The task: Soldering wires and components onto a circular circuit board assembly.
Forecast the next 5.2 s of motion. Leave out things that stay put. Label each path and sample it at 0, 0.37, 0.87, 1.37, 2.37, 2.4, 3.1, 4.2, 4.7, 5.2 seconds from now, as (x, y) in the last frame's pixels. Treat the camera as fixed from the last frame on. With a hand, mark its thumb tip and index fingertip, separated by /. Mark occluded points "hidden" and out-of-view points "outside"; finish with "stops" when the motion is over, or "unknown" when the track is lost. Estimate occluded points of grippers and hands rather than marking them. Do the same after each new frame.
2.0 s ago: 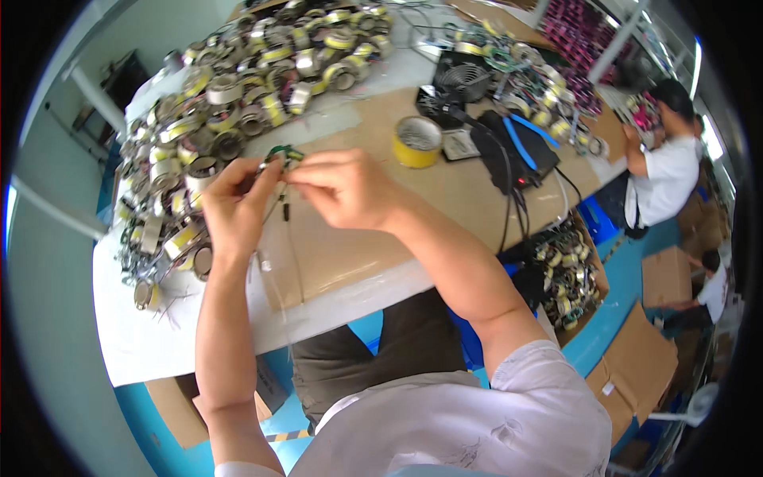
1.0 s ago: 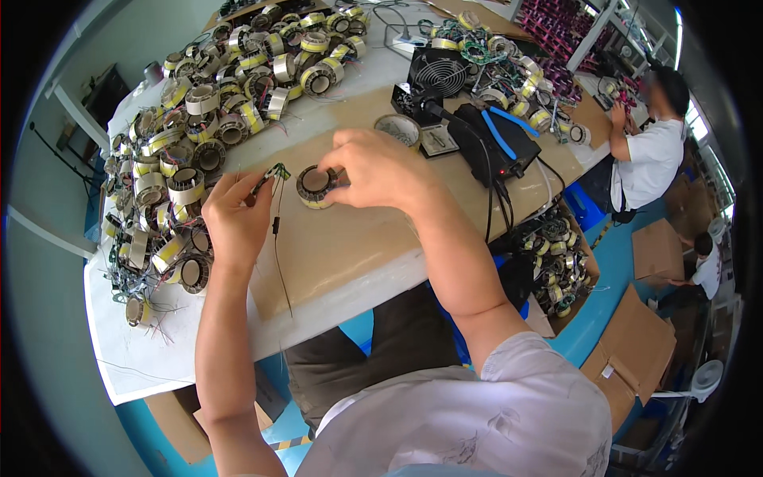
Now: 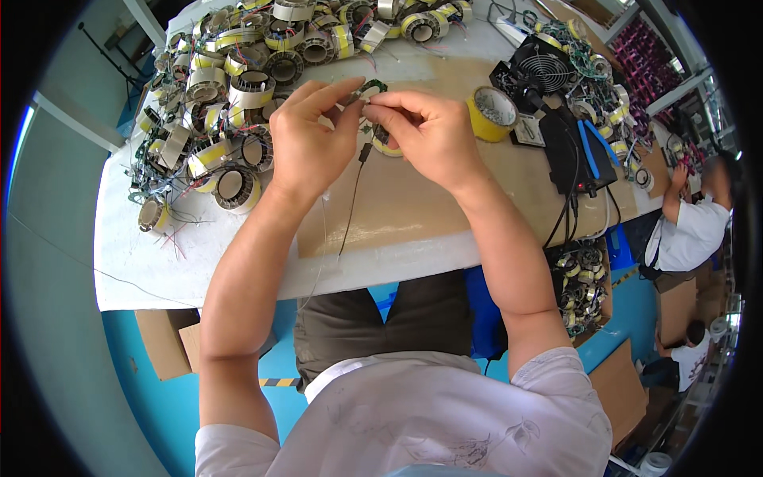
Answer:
motor stator with yellow tape: (386, 140) (386, 140) (386, 140) (386, 140) (386, 140) (386, 140) (386, 140) (381, 128) (388, 138) (388, 156)
left hand: (352, 103)/(357, 78) (351, 107)/(357, 82) (351, 109)/(355, 86) (355, 111)/(363, 88) (357, 117)/(363, 92) (357, 117)/(364, 92) (345, 112)/(348, 94) (366, 107)/(363, 85) (338, 93)/(344, 77) (348, 99)/(351, 80)
right hand: (373, 114)/(370, 104) (375, 109)/(372, 100) (373, 112)/(372, 100) (374, 112)/(376, 104) (368, 120)/(373, 111) (369, 120)/(374, 111) (414, 97)/(399, 91) (396, 129)/(385, 117) (381, 106)/(373, 106) (367, 112)/(365, 111)

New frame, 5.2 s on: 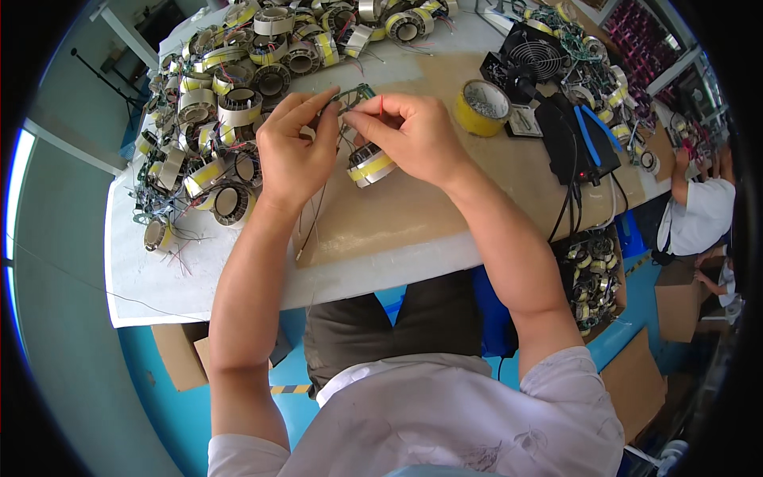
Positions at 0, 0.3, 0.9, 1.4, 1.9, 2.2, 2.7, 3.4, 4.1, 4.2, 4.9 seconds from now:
green ring circuit board with wires: (355, 94) (360, 96) (363, 96) (366, 101) (372, 100) (368, 96) (361, 94) (360, 94) (361, 91) (355, 85) (378, 106)
motor stator with yellow tape: (371, 165) (374, 165) (376, 165) (376, 169) (379, 164) (380, 165) (377, 163) (373, 163) (377, 156) (376, 149) (385, 145)
left hand: (334, 109)/(335, 90) (337, 112)/(342, 93) (340, 113)/(347, 95) (348, 113)/(347, 109) (346, 110)/(347, 104) (350, 114)/(350, 100) (349, 110)/(349, 98) (341, 104)/(340, 96) (347, 108)/(345, 99) (348, 107)/(344, 96) (378, 129)/(381, 115)
right hand: (353, 120)/(352, 119) (354, 120)/(356, 120) (356, 119)/(360, 120) (359, 123)/(361, 119) (372, 111)/(369, 91) (377, 110)/(366, 87) (373, 114)/(373, 83) (367, 103)/(373, 106) (368, 100)/(373, 103) (369, 98)/(373, 101) (405, 88)/(406, 92)

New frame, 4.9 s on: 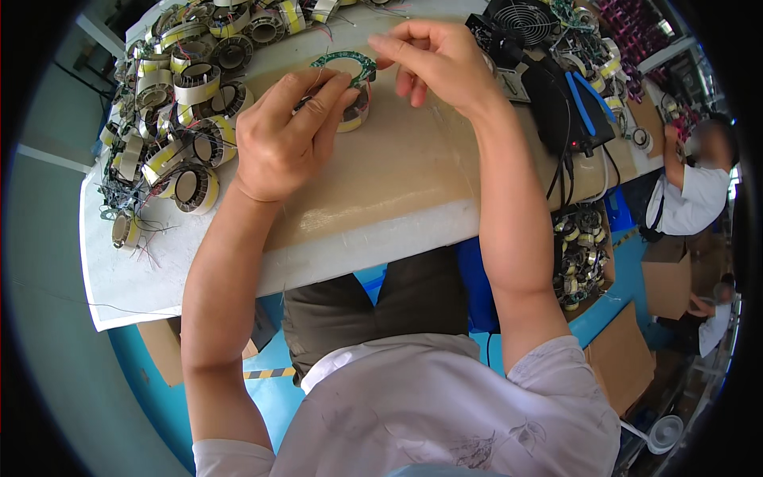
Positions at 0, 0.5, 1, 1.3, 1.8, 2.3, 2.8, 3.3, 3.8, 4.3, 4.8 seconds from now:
green ring circuit board with wires: (343, 68) (328, 71) (328, 69) (327, 70) (326, 72) (328, 70) (328, 75) (341, 72) stops
black soldering iron: (515, 57) (515, 57) (515, 57) (515, 57) (515, 57) (515, 57) (524, 69) (562, 95) (451, 139) (444, 143) (443, 143)
thin silver solder wire: (284, 256) (284, 224) (282, 217) (282, 222) (285, 224) (281, 216) (291, 207) (284, 223) stops
left hand: (345, 94)/(347, 78) (319, 80)/(306, 46) (277, 67)/(278, 54) (291, 74)/(287, 74) (300, 94)/(296, 92) (304, 100)/(302, 99) (300, 109)/(295, 112) (310, 106)/(305, 103) stops
right hand: (375, 48)/(377, 54) (350, 52)/(343, 50) (349, 52)/(344, 47) (347, 54)/(342, 47) (351, 57)/(343, 48) (352, 53)/(347, 45) (514, 68)/(508, 67) (589, 119)/(579, 103) (475, 151)/(467, 129) (460, 153)/(458, 134) (464, 150)/(460, 131)

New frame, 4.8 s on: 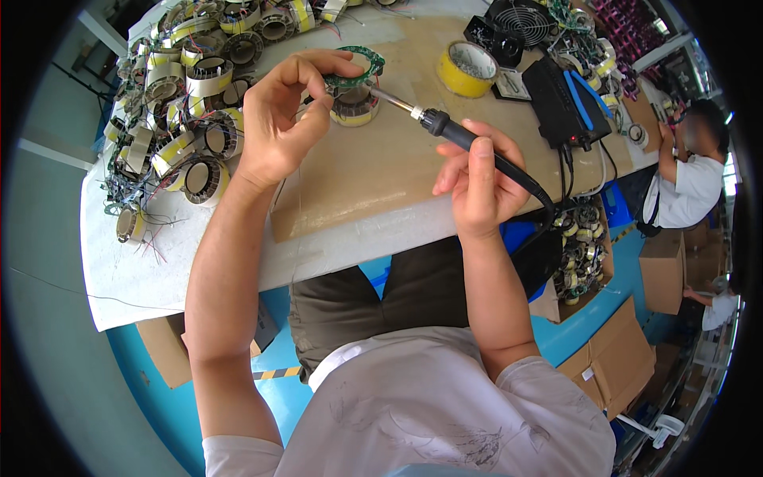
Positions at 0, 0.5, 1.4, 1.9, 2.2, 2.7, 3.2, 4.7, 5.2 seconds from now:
green ring circuit board with wires: (354, 67) (354, 68) (347, 67) (344, 54) (340, 57) (352, 68) (354, 66) hidden (355, 65)
black soldering iron: (457, 132) (457, 132) (487, 126) (351, 66) (358, 58) (464, 79) (479, 101) (471, 100) (473, 101)
thin silver solder wire: (299, 209) (299, 209) (281, 209) (287, 155) (287, 159) (304, 210) (302, 205) hidden (302, 205)
left hand: (323, 101)/(322, 97) (325, 99)/(324, 96) (319, 100)/(315, 98) (306, 93)/(300, 90) (307, 92)/(305, 91) (334, 89)/(331, 90) (327, 88)/(324, 87) unknown
right hand: (474, 141)/(469, 123) (476, 142)/(469, 123) (469, 116)/(476, 95) (340, 107)/(325, 87) (353, 102)/(342, 85) (447, 91)/(459, 58) (503, 103)/(483, 87) (496, 100)/(474, 87) (497, 102)/(476, 88)

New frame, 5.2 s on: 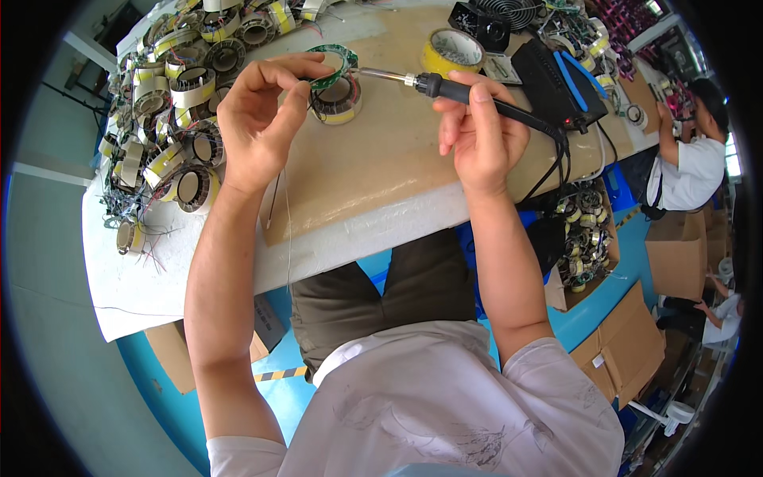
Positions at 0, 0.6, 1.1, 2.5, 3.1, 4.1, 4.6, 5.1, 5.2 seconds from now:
green ring circuit board with wires: (329, 66) (330, 69) (327, 65) (562, 66) (634, 73) hidden hidden hidden hidden
motor stator with yellow tape: (336, 100) (336, 100) (336, 100) (559, 118) (632, 89) hidden hidden hidden hidden
black soldering iron: (453, 91) (466, 92) (507, 76) (504, 43) stops
thin silver solder wire: (287, 209) (289, 214) (289, 213) (353, 174) (310, 203) (308, 257) (291, 280) (214, 274) (204, 273)
motor stator with yellow tape: (312, 7) (312, 7) (312, 7) (312, 7) (312, 7) (326, 5) (342, 62) (343, 91) (337, 94)
left hand: (304, 87)/(301, 87) (300, 89)/(298, 89) (306, 89)/(299, 89) (261, 62)/(270, 70) (301, 65)/(305, 76) (335, 135)/(348, 124) (327, 133)/(352, 119) (118, 103)/(115, 105) (118, 136)/(111, 153)
right hand: (479, 89)/(456, 77) (495, 90)/(469, 79) (515, 75)/(504, 66) (554, 94)/(554, 91) (635, 91)/(638, 95) (334, 10)/outside (355, 83)/(365, 46) (345, 117)/(345, 65) (341, 119)/(333, 48)

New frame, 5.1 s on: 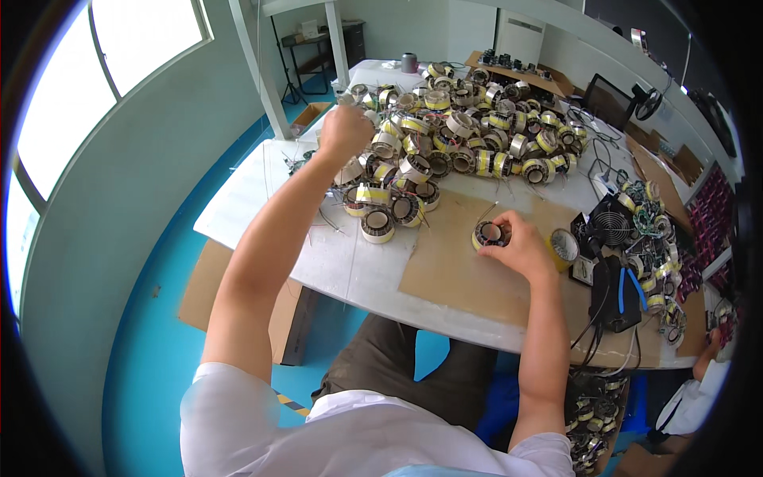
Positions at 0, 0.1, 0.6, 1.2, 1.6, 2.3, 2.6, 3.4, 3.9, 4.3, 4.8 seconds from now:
thin silver solder wire: (336, 276) (327, 270) (292, 246) (288, 209) (333, 225) (398, 266) (402, 266) (417, 272) (414, 267) (406, 286) (414, 277)
green ring circuit board with wires: hidden hidden hidden (302, 97) (372, 96) (492, 205) (501, 197) (497, 209) (467, 162) (476, 197) (486, 206)
left hand: (362, 126)/(357, 123) (337, 140)/(322, 143) (322, 141)/(315, 143) (312, 54)/(307, 54) (366, 30)/(371, 29) (489, 161)/(501, 157) (480, 197)/(486, 175) (486, 218)/(488, 210) (461, 175)/(462, 163) (468, 199)/(471, 184) (471, 207)/(476, 194)
right hand: (481, 252)/(498, 221) (478, 251)/(497, 206) (476, 254)/(493, 204) (483, 253)/(498, 203) (483, 257)/(503, 207) (493, 219)/(490, 206) (513, 208)/(512, 196) (499, 217)/(505, 193) (514, 205)/(534, 183) (484, 215)/(487, 206) (483, 216)/(485, 210)

